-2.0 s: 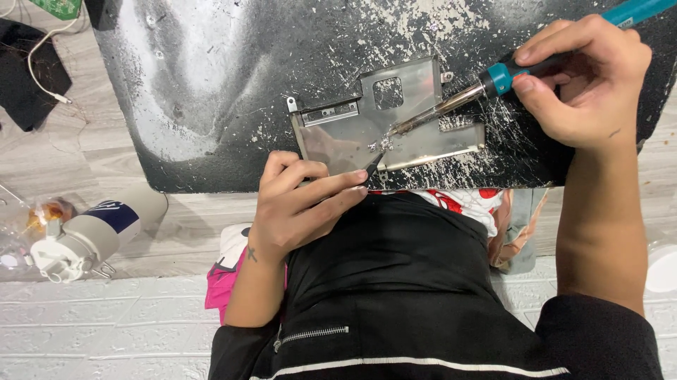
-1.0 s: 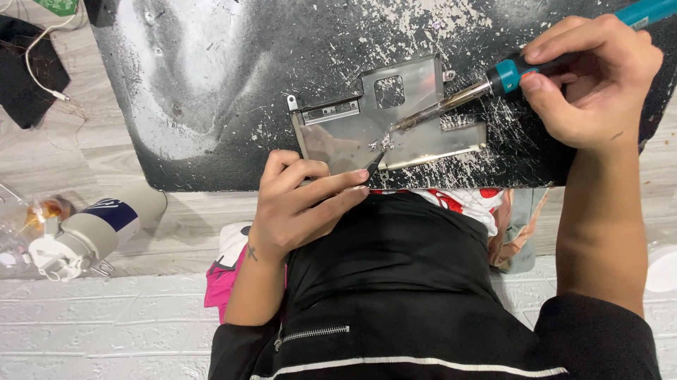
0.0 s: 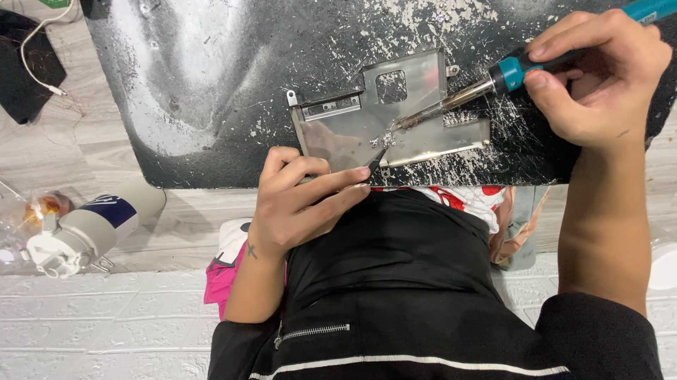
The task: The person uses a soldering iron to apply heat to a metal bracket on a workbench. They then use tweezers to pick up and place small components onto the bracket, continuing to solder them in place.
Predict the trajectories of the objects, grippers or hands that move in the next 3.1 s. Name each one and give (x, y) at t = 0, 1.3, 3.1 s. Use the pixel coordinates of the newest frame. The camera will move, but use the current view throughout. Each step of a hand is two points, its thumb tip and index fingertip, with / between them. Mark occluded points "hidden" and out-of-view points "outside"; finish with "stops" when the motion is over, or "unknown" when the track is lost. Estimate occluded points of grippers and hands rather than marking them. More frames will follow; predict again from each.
black tweezers: (369, 170) (370, 170) (295, 155)
left hand: (353, 187)/(368, 186) (355, 186)/(369, 186) (280, 156)/(276, 158)
right hand: (528, 66)/(546, 55) (541, 62)/(560, 50) unknown

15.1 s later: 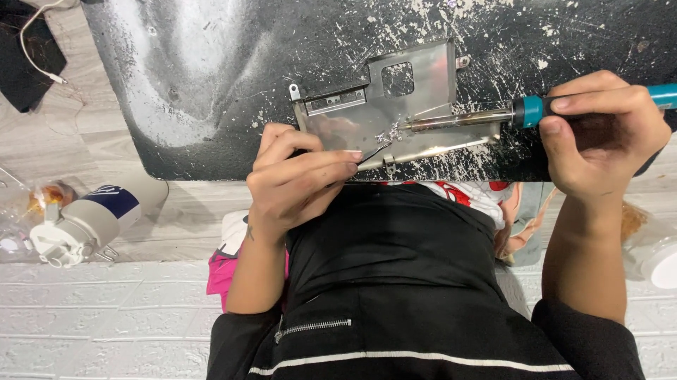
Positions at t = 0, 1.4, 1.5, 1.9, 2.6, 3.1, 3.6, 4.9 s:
teal soldering iron: (552, 109) (555, 114) (554, 113) (555, 114) (564, 136) (563, 149) (569, 132) (565, 124)
right hand: (549, 115)/(569, 108) (553, 119)/(570, 111) (553, 120)/(570, 111) (552, 121)/(573, 112) (567, 153)/(588, 126) (555, 167)/(637, 137) (579, 130)/(569, 115) (579, 118)/(568, 111)

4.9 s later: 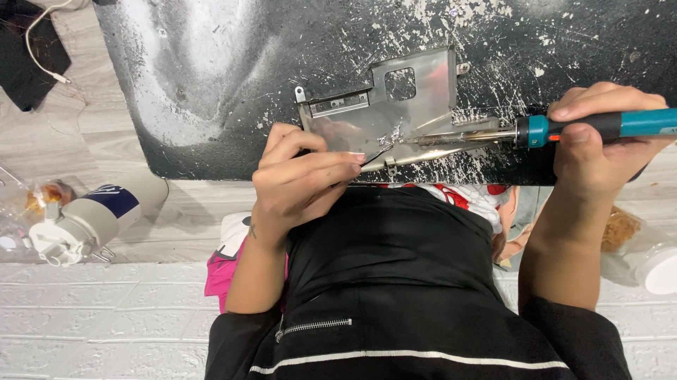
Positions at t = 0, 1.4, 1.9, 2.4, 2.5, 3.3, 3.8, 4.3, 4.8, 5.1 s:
teal soldering iron: (561, 129) (556, 110) stops
right hand: (574, 123)/(564, 117) (576, 99)/(612, 88) (576, 98)/(614, 87) (577, 96)/(608, 87) (576, 97)/(605, 87) (573, 98)/(598, 85) (573, 98)/(600, 84) (573, 96)/(595, 85) (574, 96)/(592, 83) (573, 96)/(583, 84)

